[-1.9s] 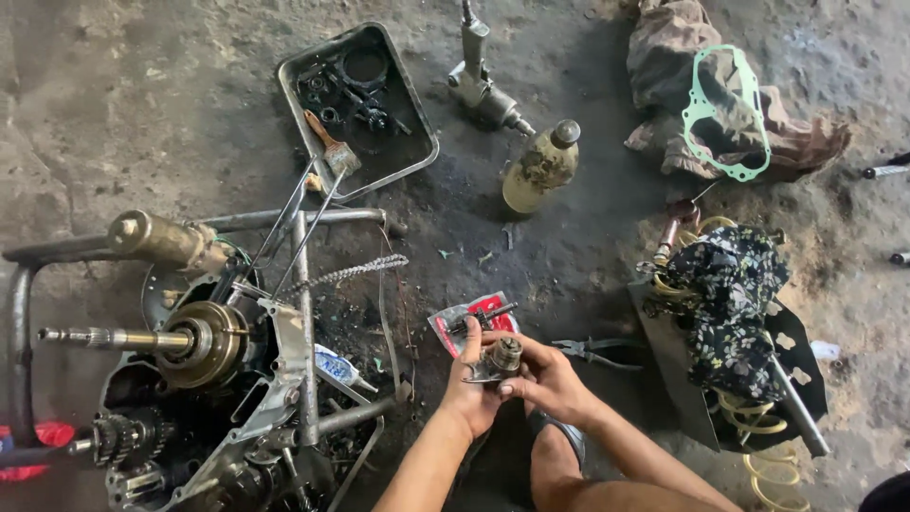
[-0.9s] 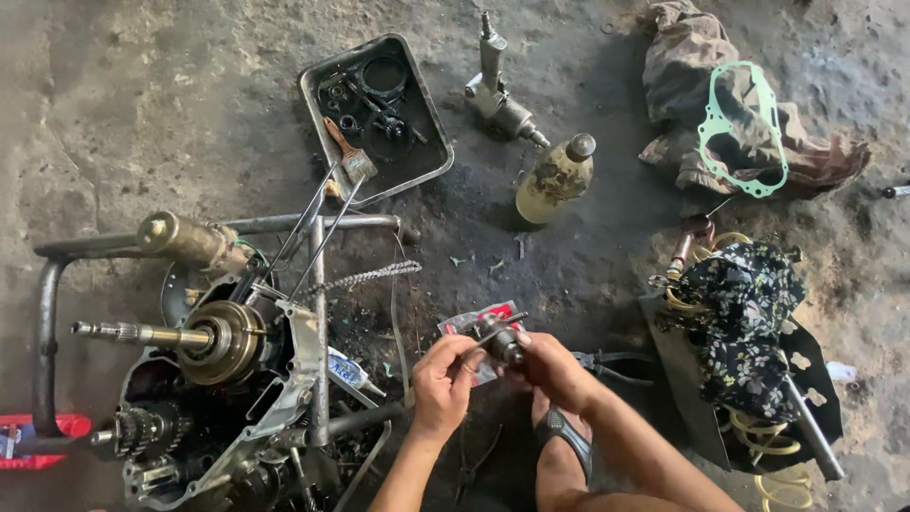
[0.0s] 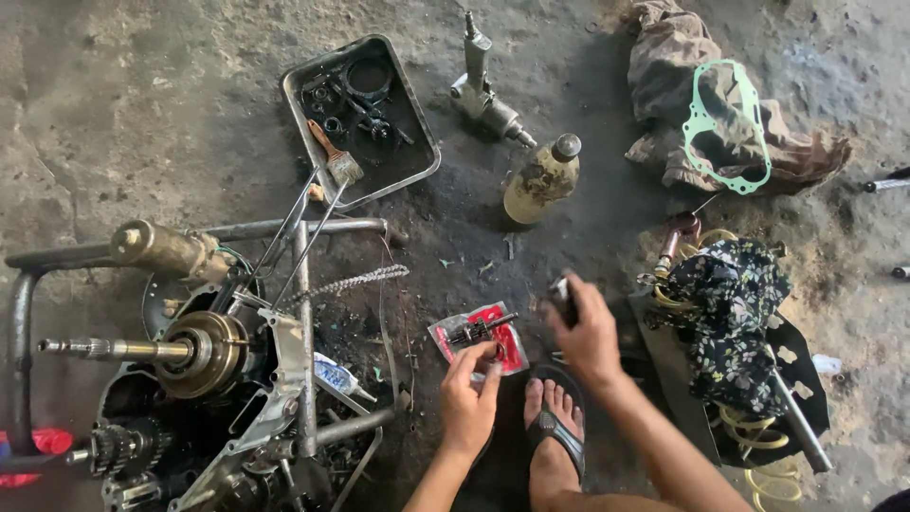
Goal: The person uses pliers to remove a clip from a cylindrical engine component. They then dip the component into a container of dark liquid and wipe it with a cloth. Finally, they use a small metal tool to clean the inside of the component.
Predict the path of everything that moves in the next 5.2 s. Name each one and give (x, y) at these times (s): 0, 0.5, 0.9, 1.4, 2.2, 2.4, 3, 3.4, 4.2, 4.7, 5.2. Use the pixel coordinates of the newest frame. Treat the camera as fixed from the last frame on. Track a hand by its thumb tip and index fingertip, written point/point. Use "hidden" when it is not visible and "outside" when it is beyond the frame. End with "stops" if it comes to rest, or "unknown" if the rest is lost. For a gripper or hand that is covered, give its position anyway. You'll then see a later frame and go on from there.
cylindrical metal gear shift drum with forks: (563, 297) (620, 250) (611, 254) (512, 342) (471, 374) (438, 393) (303, 473) outside outside outside outside
left hand: (497, 363)/(492, 344) (499, 399)/(505, 392) (502, 397)/(509, 392) (529, 408)/(482, 366) (415, 430)/(403, 424) (385, 434)/(372, 418) outside/(301, 469) outside outside outside (35, 447)/(65, 426)
right hand: (547, 307)/(567, 273) (601, 253)/(639, 223) (603, 258)/(623, 236) (544, 330)/(499, 307) (497, 366)/(461, 378) (472, 384)/(434, 360) (320, 511)/(267, 450) outside outside outside outside

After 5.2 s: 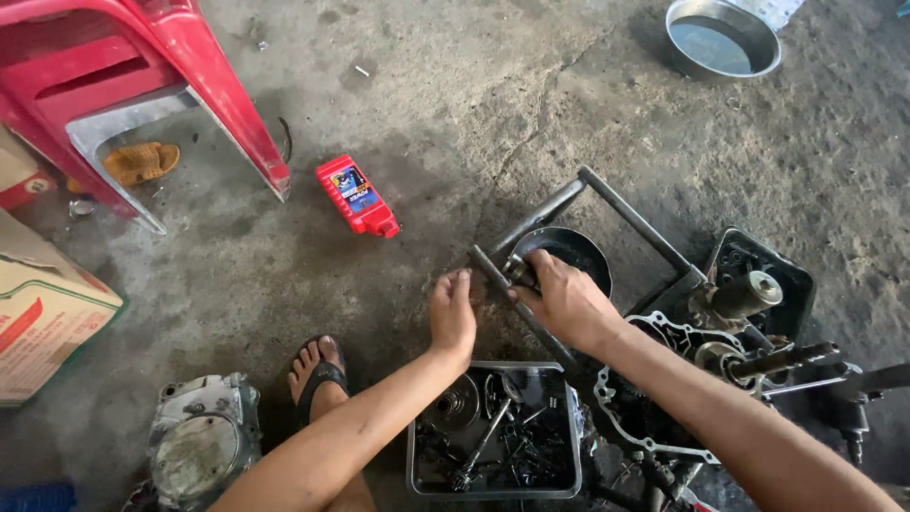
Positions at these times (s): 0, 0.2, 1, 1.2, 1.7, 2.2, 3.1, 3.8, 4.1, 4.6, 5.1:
cylindrical metal gear shift drum with forks: (522, 272) (516, 264) (523, 265) (524, 274) (527, 273) (529, 284) (526, 281) (536, 258) (528, 280) stops
left hand: (463, 272)/(469, 274) (459, 272)/(499, 281) (470, 272)/(521, 276) (471, 270)/(521, 275) (474, 271)/(519, 273) (474, 270)/(516, 287) (473, 271)/(514, 272) stops
right hand: (512, 293)/(531, 260) (512, 283)/(529, 252) (517, 279)/(535, 256) (519, 291)/(535, 265) (520, 293)/(541, 264) (520, 300)/(539, 281) (518, 297)/(540, 282) (525, 277)/(546, 254) (519, 296)/(542, 278) stops

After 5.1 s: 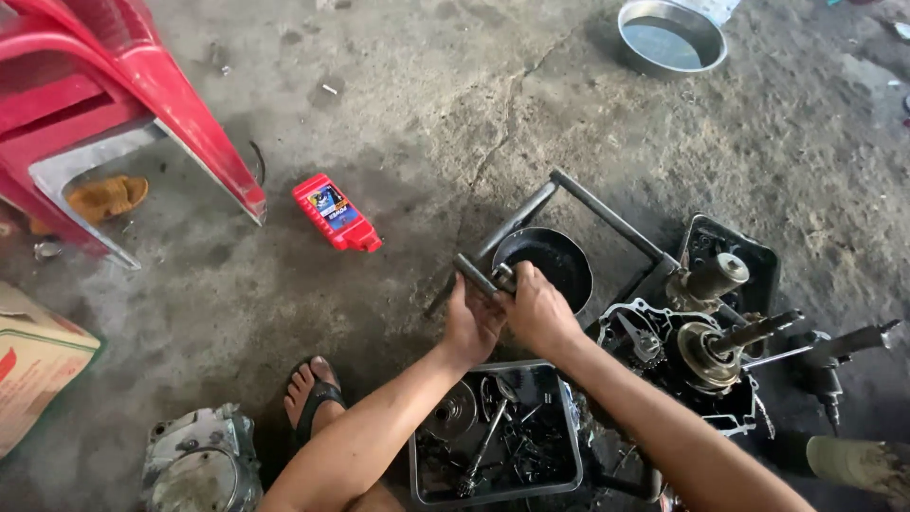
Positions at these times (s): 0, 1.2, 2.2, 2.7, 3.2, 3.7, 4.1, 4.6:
cylindrical metal gear shift drum with forks: (506, 279) (488, 348) (454, 329) (459, 343) (470, 343) (464, 339) (462, 336) (459, 330)
left hand: (458, 274)/(493, 276) (442, 307)/(444, 295) (451, 352)/(435, 283) (461, 360)/(457, 320) (465, 364)/(470, 323) (453, 359)/(456, 322) (449, 356)/(452, 317) (443, 351)/(441, 310)
right hand: (502, 296)/(522, 277) (495, 316)/(469, 347) (488, 325)/(454, 315) (481, 331)/(467, 332) (496, 316)/(473, 327) (502, 319)/(482, 329) (500, 318)/(479, 324) (497, 320)/(465, 316)

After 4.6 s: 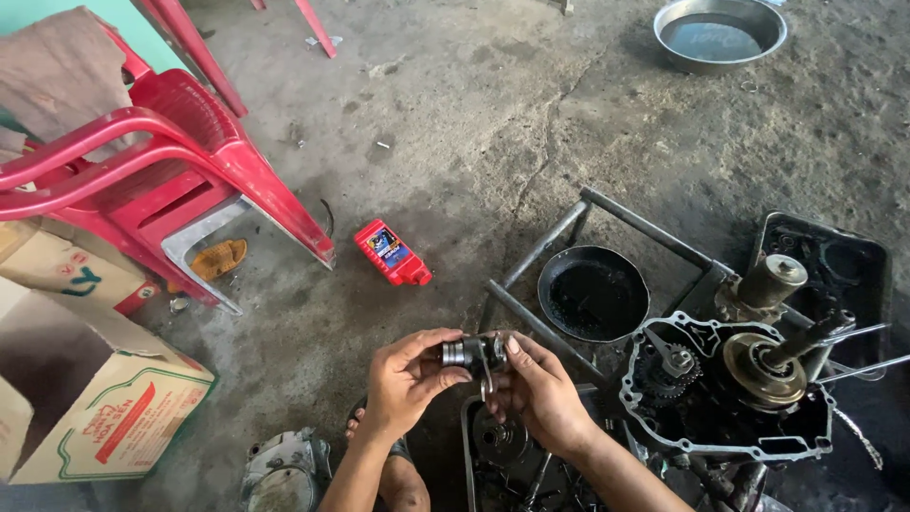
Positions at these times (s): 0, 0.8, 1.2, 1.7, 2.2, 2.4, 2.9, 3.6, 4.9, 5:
cylindrical metal gear shift drum with forks: (476, 354) (477, 362) (473, 362) (466, 346) (468, 347) (471, 355) (466, 360) (487, 371) (486, 387) (487, 388)
left hand: (461, 374)/(458, 336) (469, 391)/(459, 341) (466, 383)/(454, 340) (434, 343)/(444, 316) (436, 345)/(444, 314) (451, 361)/(452, 322) (457, 360)/(453, 325) (496, 433)/(481, 358) (475, 354)/(473, 354) (479, 361)/(477, 356)
right hand: (513, 343)/(485, 340) (513, 352)/(497, 385) (509, 350)/(483, 391) (496, 367)/(474, 343) (495, 367)/(479, 332) (508, 356)/(476, 338) (499, 362)/(469, 341) (497, 369)/(485, 353) (497, 391)/(496, 366) (497, 390)/(492, 367)

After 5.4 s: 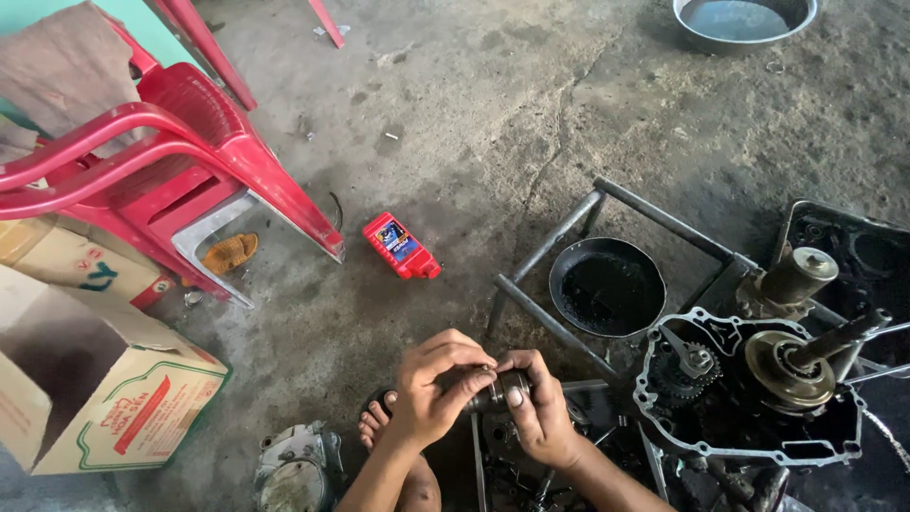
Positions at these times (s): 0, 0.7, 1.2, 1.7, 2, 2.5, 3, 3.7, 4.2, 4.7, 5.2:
cylindrical metal gear shift drum with forks: (495, 388) (494, 386) (509, 339) (551, 286) (551, 279) (551, 283) (546, 291) (551, 274) (547, 287) (551, 294) (544, 319)
left hand: (489, 371)/(487, 363) (479, 355)/(477, 361) (461, 327)/(466, 330) (493, 310)/(520, 316) (499, 297)/(548, 304) (500, 285)/(539, 280) (496, 285)/(530, 285) (494, 284)/(539, 279) (497, 282)/(533, 284) (493, 287)/(535, 281) (487, 295)/(539, 296)
right hand: (510, 390)/(506, 366) (516, 367)/(493, 345) (505, 361)/(522, 324) (534, 296)/(558, 279) (536, 287)/(563, 274) (537, 292)/(560, 276) (534, 300)/(555, 285) (536, 280)/(558, 265) (533, 295)/(557, 279) (538, 301)/(561, 287) (574, 313)/(530, 305)

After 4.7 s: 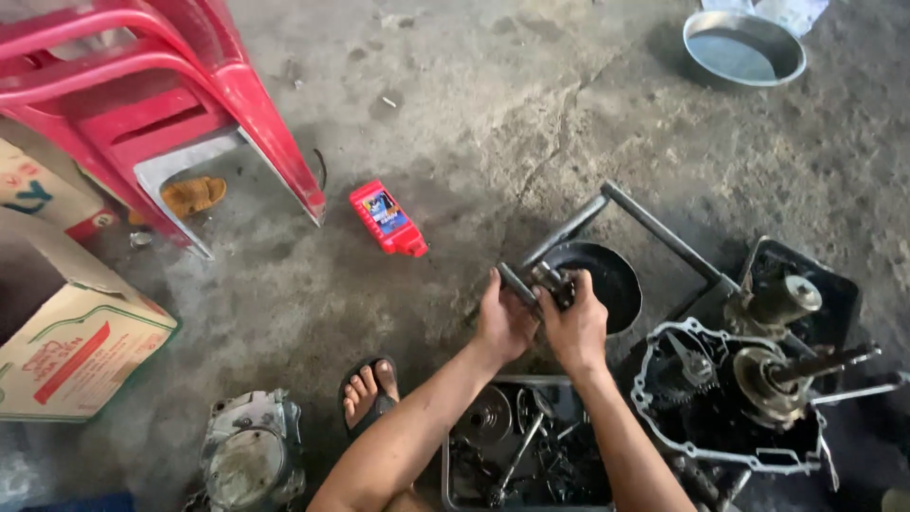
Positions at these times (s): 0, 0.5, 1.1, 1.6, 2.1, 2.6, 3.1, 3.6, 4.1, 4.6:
cylindrical metal gear shift drum with forks: (555, 284) (559, 308) (571, 279) (580, 261) (565, 285) (570, 292) (551, 300) (559, 281) (581, 288) (562, 309)
left hand: (490, 271)/(535, 271) (486, 278)/(537, 286) (480, 284)/(522, 292) (479, 290)/(521, 298) (477, 297)/(518, 306) (482, 295)/(522, 304) (479, 296)/(521, 304) (478, 295)/(519, 303) (487, 288)/(504, 292) (535, 322)/(534, 308)
right hand: (541, 290)/(565, 280) (590, 305)/(546, 293) (558, 288)/(585, 270) (563, 265)/(590, 253) (550, 282)/(568, 265) (597, 280)/(568, 283) (575, 293)/(554, 288) (548, 288)/(572, 271) (589, 287)/(582, 274) (578, 317)/(565, 298)

